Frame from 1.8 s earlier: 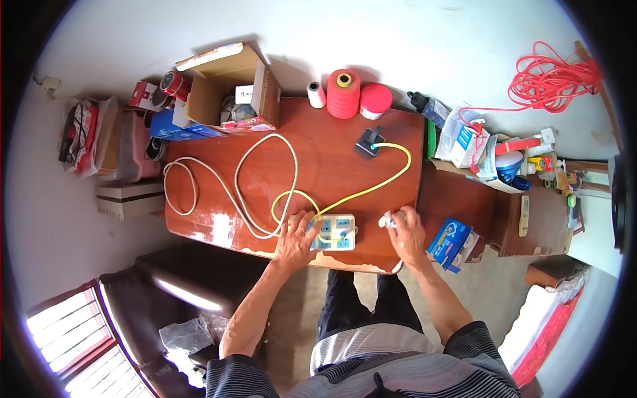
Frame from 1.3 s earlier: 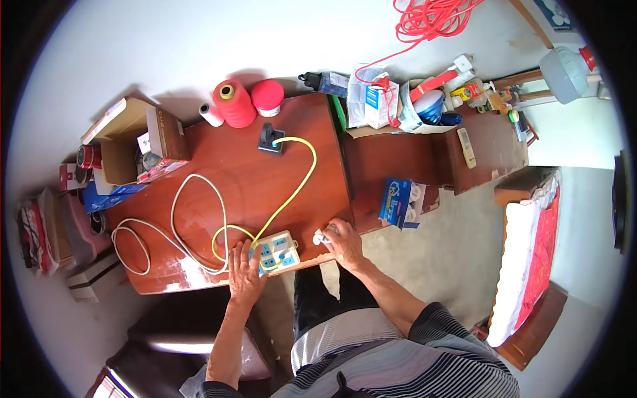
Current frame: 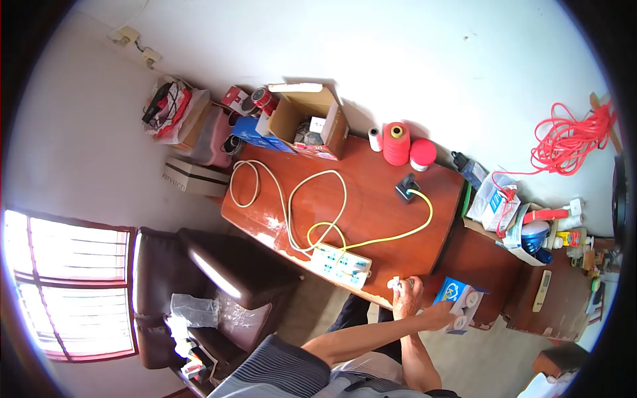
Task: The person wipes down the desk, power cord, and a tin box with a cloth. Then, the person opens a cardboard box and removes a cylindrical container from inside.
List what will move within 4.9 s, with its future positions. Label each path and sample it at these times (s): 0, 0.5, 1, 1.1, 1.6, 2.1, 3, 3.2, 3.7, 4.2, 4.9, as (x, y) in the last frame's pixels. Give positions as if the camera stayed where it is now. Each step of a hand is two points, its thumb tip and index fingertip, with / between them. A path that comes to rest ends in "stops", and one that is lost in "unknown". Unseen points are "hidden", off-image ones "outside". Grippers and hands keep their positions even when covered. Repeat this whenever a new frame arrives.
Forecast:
small white cloth: (395, 284) (396, 284) (396, 284) (396, 284) (396, 284) (414, 257) (403, 243) (397, 251) (373, 208) (373, 233) (382, 199)
open blue carton with white flap: (459, 303) (370, 305) (264, 170) (263, 163) (271, 160) stops
black adapter with yellow cable: (407, 188) (407, 188) (407, 188) (407, 188) (407, 188) (407, 188) (388, 203) (368, 213) (340, 235) (332, 233) (329, 233)
left hand: (457, 319)/(456, 312) (341, 319)/(352, 310) (253, 184)/(252, 177) (254, 174)/(253, 169) (254, 168)/(264, 162) (317, 239)/(315, 228) (394, 214)/(387, 192) (372, 228)/(364, 204) (348, 253)/(335, 225) (340, 254)/(325, 223) (336, 253)/(321, 225)
right hand: (396, 290)/(401, 282) (398, 290)/(404, 283) (396, 288)/(403, 281) (397, 288)/(403, 281) (396, 288)/(402, 281) (414, 261)/(422, 254) (411, 248)/(406, 237) (407, 254)/(402, 243) (378, 206)/(373, 198) (375, 228)/(371, 225) (388, 202)/(385, 197)

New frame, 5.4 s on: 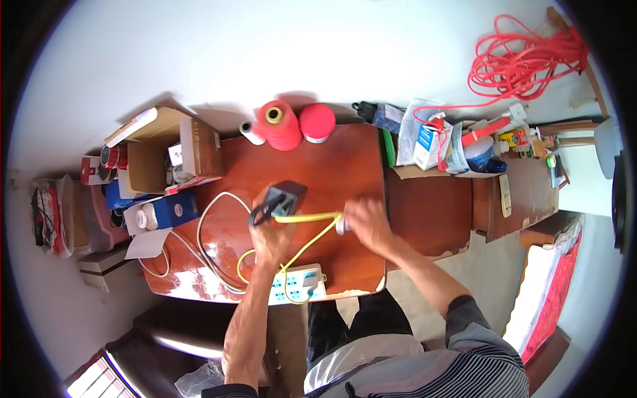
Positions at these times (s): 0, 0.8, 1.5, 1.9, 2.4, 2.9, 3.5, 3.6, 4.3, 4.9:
small white cloth: (342, 225) (356, 186) (348, 211) (357, 225) (351, 288) (363, 246) (257, 206) (242, 186) (235, 240) (245, 236)
black adapter with yellow cable: (282, 201) (298, 148) stops
white power strip with blue sockets and cord: (295, 285) (295, 285) (295, 285) (295, 283) (304, 272) (323, 247) (297, 257) (294, 255) (290, 249) (302, 241)
left hand: (297, 213)/(272, 188) (319, 162)/(293, 149) (284, 312)/(269, 297) (288, 299)/(289, 274) (293, 291)/(290, 261) (312, 267)/(308, 232) (288, 281)/(281, 237) (287, 279)/(279, 234) (286, 274)/(275, 231) (289, 268)/(281, 224)
right hand: (353, 223)/(341, 216) (366, 192)/(359, 182) (359, 216)/(352, 204) (366, 228)/(355, 220) (362, 288)/(353, 281) (370, 255)/(367, 243) (266, 210)/(260, 194) (252, 193)/(245, 179) (235, 215)/(225, 207) (252, 237)/(248, 231)

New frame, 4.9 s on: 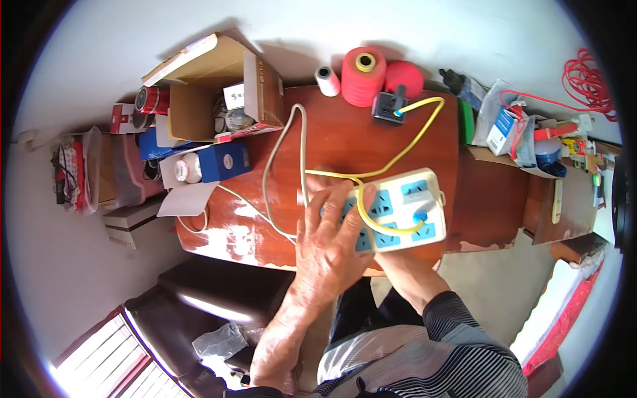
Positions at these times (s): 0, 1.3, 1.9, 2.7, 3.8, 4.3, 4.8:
small white cloth: (302, 197) (424, 265) (463, 277) (530, 272) (519, 246) (507, 217) (518, 265)
white power strip with blue sockets and cord: (389, 213) (390, 199) (382, 198) stops
red and gold tin box: hidden hidden hidden (442, 187) (467, 215) (484, 235) (500, 248)
left hand: (365, 242)/(371, 190) (375, 221)/(382, 186) (436, 286)/(429, 269) (454, 205)/(427, 205) (483, 233)/(459, 222) (498, 253)/(469, 238) (506, 277)/(488, 257)
right hand: (310, 199)/(305, 191) (426, 270)/(424, 263) (466, 276)/(467, 267) (530, 271)/(529, 262) (519, 243)/(514, 239) (506, 218)/(508, 213) (517, 267)/(499, 249)

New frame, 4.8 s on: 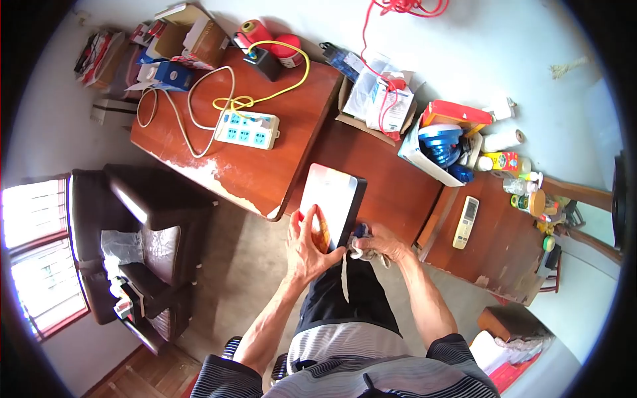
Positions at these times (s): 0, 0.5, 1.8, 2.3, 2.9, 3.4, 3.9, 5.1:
small white cloth: (364, 251) (359, 276) (367, 263) (307, 178) (256, 218) (301, 145) (267, 249) (285, 247)
red and gold tin box: (331, 207) (337, 228) (301, 272) (262, 243) (239, 257) (253, 233) (287, 246) (315, 265)
left hand: (339, 251)/(311, 206) (338, 280)/(314, 226) (293, 285)/(291, 267) (254, 254)/(251, 245) (233, 267)/(231, 258) (243, 242)/(244, 235) (279, 255)/(275, 246) (290, 271)/(298, 263)
right hand: (353, 243)/(348, 225) (346, 266)/(336, 228) (358, 247)/(358, 246) (303, 164)/(307, 163) (255, 218)/(255, 215) (302, 151)/(303, 142) (277, 249)/(268, 240) (295, 248)/(287, 245)

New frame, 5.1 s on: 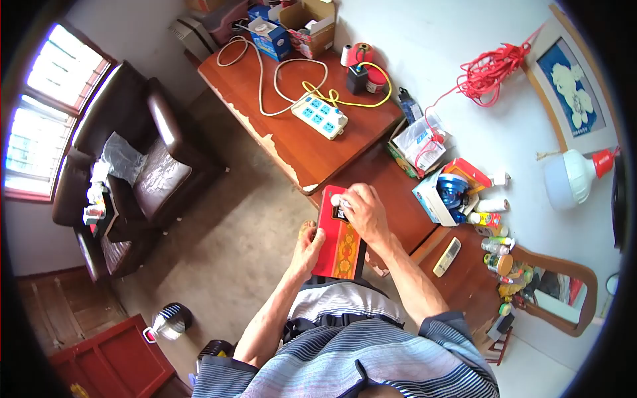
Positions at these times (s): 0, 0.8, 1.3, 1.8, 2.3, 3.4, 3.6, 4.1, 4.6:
small white cloth: (339, 202) (314, 246) (276, 220) (251, 210) (246, 250) (205, 218) (196, 217) (216, 269) (264, 243)
red and gold tin box: (340, 235) (295, 214) (291, 225) (258, 233) (229, 221) (236, 241) (234, 241) (207, 231) (206, 260)
left hand: (322, 230)/(323, 230) (280, 227)/(289, 223) (273, 234)/(282, 229) (243, 243)/(252, 239) (217, 236)/(230, 232) (219, 250)/(230, 245) (218, 249)/(227, 245) (197, 246)/(209, 243) (199, 273)/(208, 268)
right hand: (345, 207)/(344, 200) (321, 253)/(315, 246) (284, 227)/(275, 218) (256, 212)/(253, 207) (256, 252)/(245, 247) (212, 219)/(205, 213) (202, 218)/(197, 213) (225, 269)/(215, 265) (268, 244)/(262, 239)

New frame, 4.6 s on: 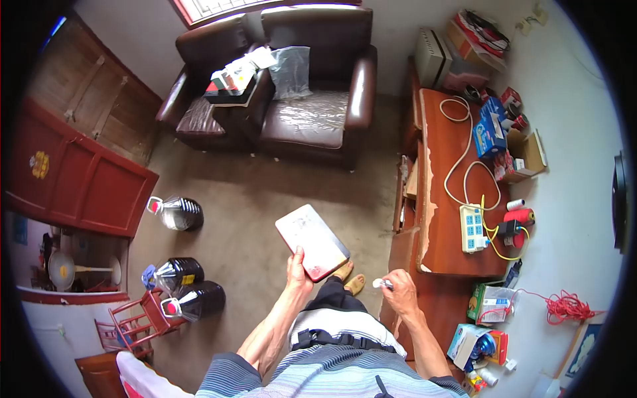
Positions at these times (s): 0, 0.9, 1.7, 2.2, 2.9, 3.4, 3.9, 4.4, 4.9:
small white cloth: (381, 284) (392, 267) (377, 271) (385, 302) (387, 315) (385, 316) (390, 311) (407, 301) (422, 295)
red and gold tin box: (313, 242) (280, 201) (303, 164) (380, 149) (441, 144) stops
left hand: (298, 245)/(303, 247) (266, 200)/(274, 204) (293, 156)/(298, 163) (373, 138)/(373, 144) (438, 132)/(436, 137) (441, 131)/(439, 135) (435, 132)/(431, 133) (418, 134)/(400, 128) (423, 137)/(419, 147)
right hand: (383, 287)/(384, 281) (389, 269)/(393, 267) (373, 270)/(377, 271) (383, 299)/(386, 300) (388, 310)/(388, 315) (385, 309)/(385, 315) (391, 303)/(390, 311) (410, 295)/(408, 299) (424, 289)/(423, 292)

